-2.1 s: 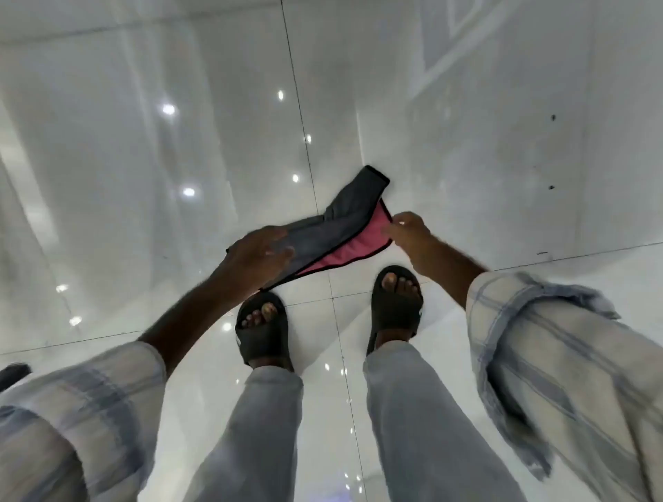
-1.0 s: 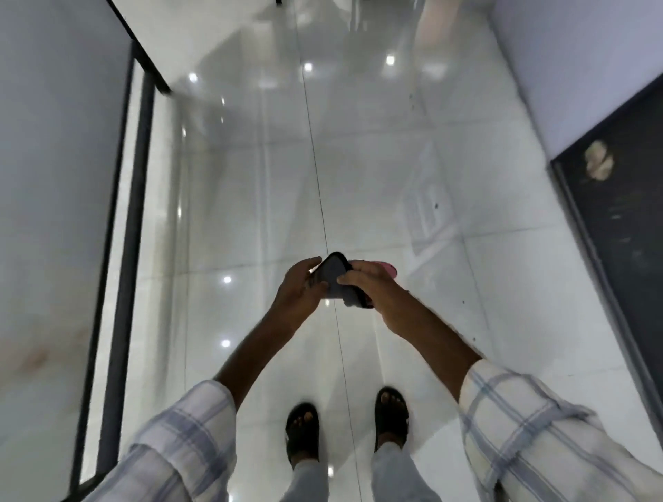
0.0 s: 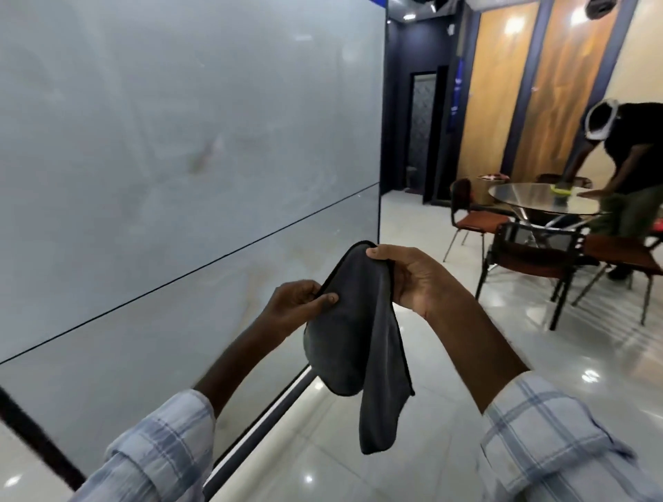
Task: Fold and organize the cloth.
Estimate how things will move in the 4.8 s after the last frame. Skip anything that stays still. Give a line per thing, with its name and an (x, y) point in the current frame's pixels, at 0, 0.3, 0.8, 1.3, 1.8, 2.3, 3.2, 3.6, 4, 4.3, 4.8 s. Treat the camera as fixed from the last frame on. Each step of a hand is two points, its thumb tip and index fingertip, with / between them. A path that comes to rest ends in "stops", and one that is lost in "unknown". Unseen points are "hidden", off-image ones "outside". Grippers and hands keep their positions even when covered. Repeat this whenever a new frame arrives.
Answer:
pink and grey cloth: (363, 331) (339, 337) (258, 314) (256, 352) (239, 385) (231, 384) (239, 330) (207, 345) (209, 332) (207, 379) (220, 355)
left hand: (334, 300)/(311, 316) (269, 346)/(259, 364) (143, 282)/(159, 283) (202, 256)/(208, 261) (224, 264)/(235, 255) (214, 276)/(220, 271) (188, 297)/(200, 289) (156, 264)/(159, 283) (149, 286)/(169, 284) (159, 332)/(179, 322) (179, 332)/(176, 336)
right hand: (365, 255)/(365, 254) (352, 237)/(356, 237) (342, 212)/(338, 211) (257, 242)/(257, 240) (236, 282)/(221, 268) (240, 286)/(220, 247) (241, 235)/(246, 216) (250, 335)/(241, 309) (240, 325)/(231, 305) (241, 333)/(232, 315) (237, 319)/(247, 310)

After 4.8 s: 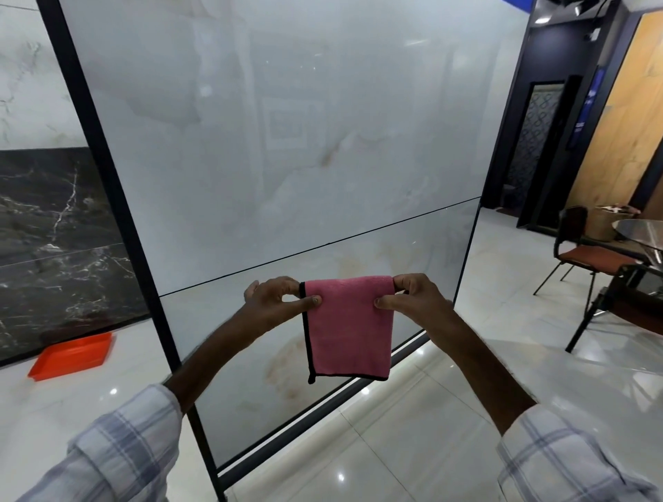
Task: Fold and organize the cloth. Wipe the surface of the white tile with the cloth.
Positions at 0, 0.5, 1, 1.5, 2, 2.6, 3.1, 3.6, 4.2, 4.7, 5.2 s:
pink and grey cloth: (349, 327) (353, 291) (332, 301) (341, 258) (346, 302) (346, 270) (304, 293) (256, 268) (180, 140) outside outside
left hand: (322, 299)/(316, 302) (322, 242)/(321, 243) (298, 244)/(299, 254) (254, 211)/(291, 220) (316, 257)/(326, 275) (295, 250)/(310, 245) (288, 251)/(291, 247) (242, 248)/(241, 240) (168, 121)/(163, 108) outside outside
right hand: (368, 299)/(374, 293) (399, 257)/(410, 232) (352, 334)/(345, 312) (369, 274)/(355, 261) (362, 284)/(363, 273) (389, 285)/(377, 254) (301, 295)/(311, 291) (244, 255)/(268, 242) (172, 178)/(178, 122) (145, 24)/outside outside

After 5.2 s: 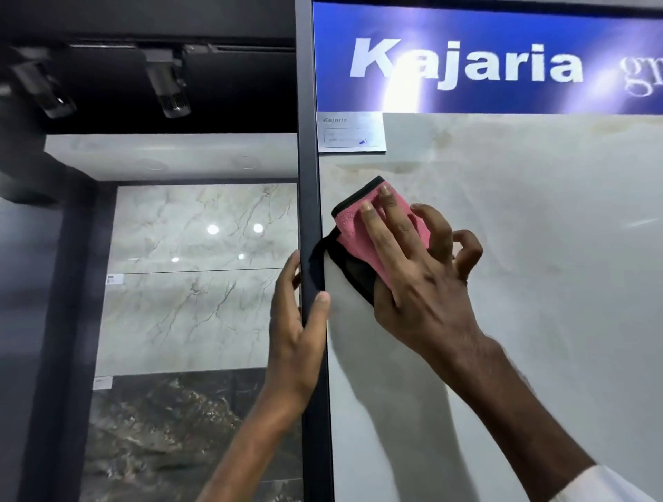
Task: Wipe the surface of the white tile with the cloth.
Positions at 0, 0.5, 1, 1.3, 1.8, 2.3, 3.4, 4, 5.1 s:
pink and grey cloth: (375, 238) (371, 246) (372, 262) (369, 198) (364, 192) (361, 225) (377, 343) (382, 335) (411, 495)
left hand: (324, 290)/(302, 251) (331, 309)/(298, 257) (324, 319)/(297, 269) (321, 324)/(297, 281) (321, 335)/(296, 292) (329, 347)/(313, 302) (323, 386)/(307, 338) (314, 411)/(306, 365) (313, 458)/(308, 407)
right hand: (395, 274)/(372, 207) (356, 292)/(352, 209) (346, 296)/(352, 226) (348, 206)/(349, 156) (336, 206)/(342, 157) (335, 237)/(339, 184) (352, 332)/(354, 288) (359, 330)/(369, 288) (384, 488)/(392, 444)

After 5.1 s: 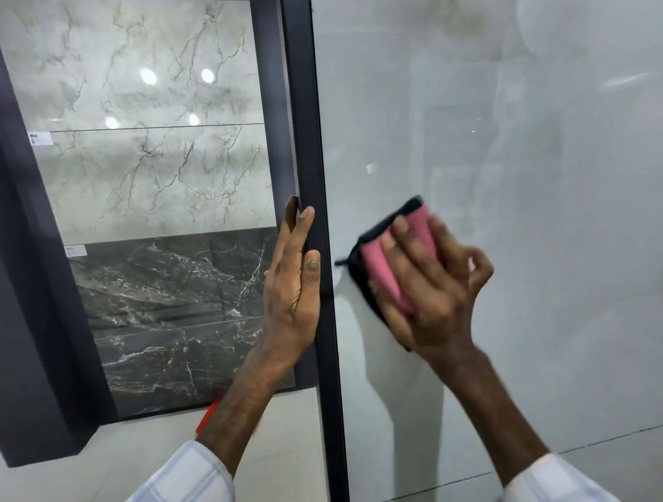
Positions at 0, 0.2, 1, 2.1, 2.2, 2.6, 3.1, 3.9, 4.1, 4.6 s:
pink and grey cloth: (402, 269) (404, 278) (382, 425) (374, 471) (397, 467) (373, 487) (386, 478) (473, 376) (419, 394) (478, 302)
left hand: (312, 250)/(304, 207) (312, 258)/(304, 216) (321, 306)/(312, 267) (334, 331)/(327, 295) (333, 332)/(325, 296) (333, 332)/(325, 297) (337, 330)/(327, 295) (366, 339)/(345, 298) (364, 338)/(343, 297) (372, 309)/(344, 261)
right hand: (377, 269)/(388, 232) (383, 286)/(402, 249) (361, 429)/(377, 392) (355, 463)/(398, 433) (375, 456)/(421, 430) (348, 480)/(394, 454) (373, 468)/(421, 448) (439, 374)/(489, 352) (410, 392)/(431, 346) (460, 313)/(475, 264)

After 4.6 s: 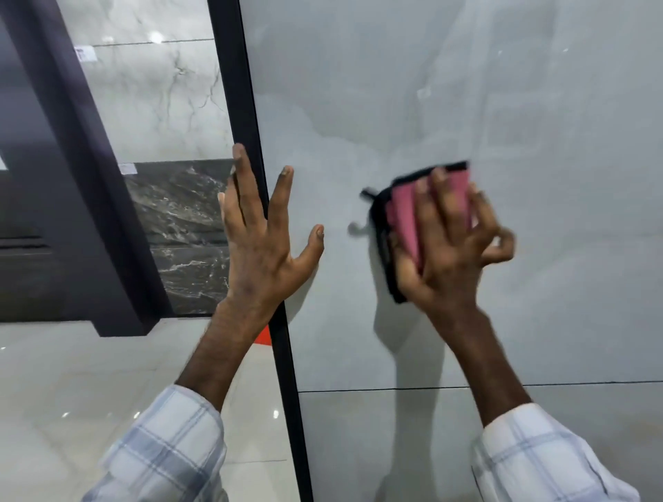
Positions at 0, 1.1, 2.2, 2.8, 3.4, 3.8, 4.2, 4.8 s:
pink and grey cloth: (425, 223) (409, 119) outside outside outside outside outside outside
left hand: (316, 220)/(283, 166) (314, 114)/(278, 21) outside outside outside outside outside outside
right hand: (407, 233)/(426, 180) (383, 148)/(401, 65) outside outside outside outside outside outside

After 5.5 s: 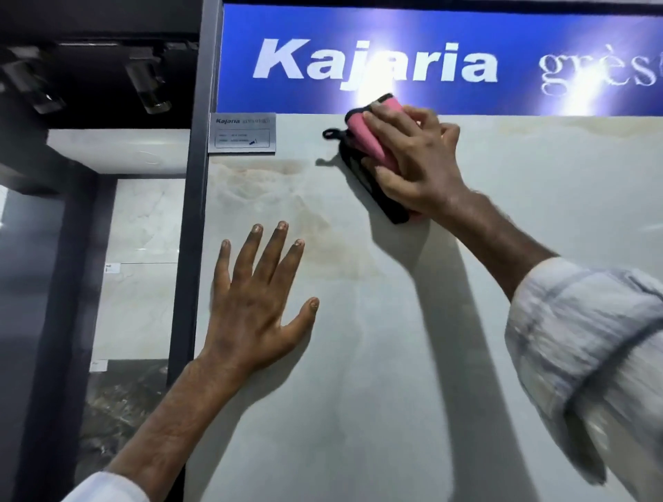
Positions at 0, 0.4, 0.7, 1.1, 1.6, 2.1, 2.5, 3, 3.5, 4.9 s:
pink and grey cloth: (385, 155) (366, 250) (381, 187) (370, 253) (368, 373) (369, 467) (378, 437) (408, 407) outside outside
left hand: (308, 295)/(292, 239) (306, 302)/(293, 249) (301, 354)/(291, 294) (299, 361)/(289, 301) (297, 384)/(287, 318) (295, 436)/(286, 370) outside/(284, 434) outside/(277, 467) outside outside
right hand: (371, 166)/(367, 115) (354, 252)/(349, 206) (372, 201)/(375, 147) (356, 264)/(354, 214) (352, 366)/(352, 320) (349, 473)/(348, 426) (361, 444)/(370, 393) (389, 429)/(405, 380) outside/(423, 491) outside

